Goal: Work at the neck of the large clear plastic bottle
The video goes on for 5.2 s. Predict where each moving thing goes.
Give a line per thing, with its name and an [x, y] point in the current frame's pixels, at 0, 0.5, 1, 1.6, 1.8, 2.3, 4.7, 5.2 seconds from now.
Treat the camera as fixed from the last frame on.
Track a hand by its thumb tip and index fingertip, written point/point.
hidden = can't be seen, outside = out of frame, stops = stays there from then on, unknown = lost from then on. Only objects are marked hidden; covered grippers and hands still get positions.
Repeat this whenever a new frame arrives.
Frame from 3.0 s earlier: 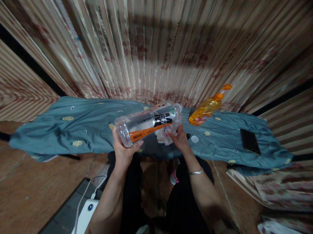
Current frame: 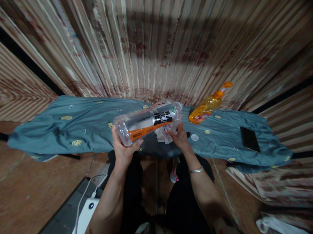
left hand: [144, 139]/[124, 123] [143, 139]/[123, 122] [143, 139]/[122, 123] [141, 140]/[121, 122] [143, 140]/[121, 122] [145, 143]/[121, 126] [146, 146]/[121, 131] [147, 146]/[124, 132]

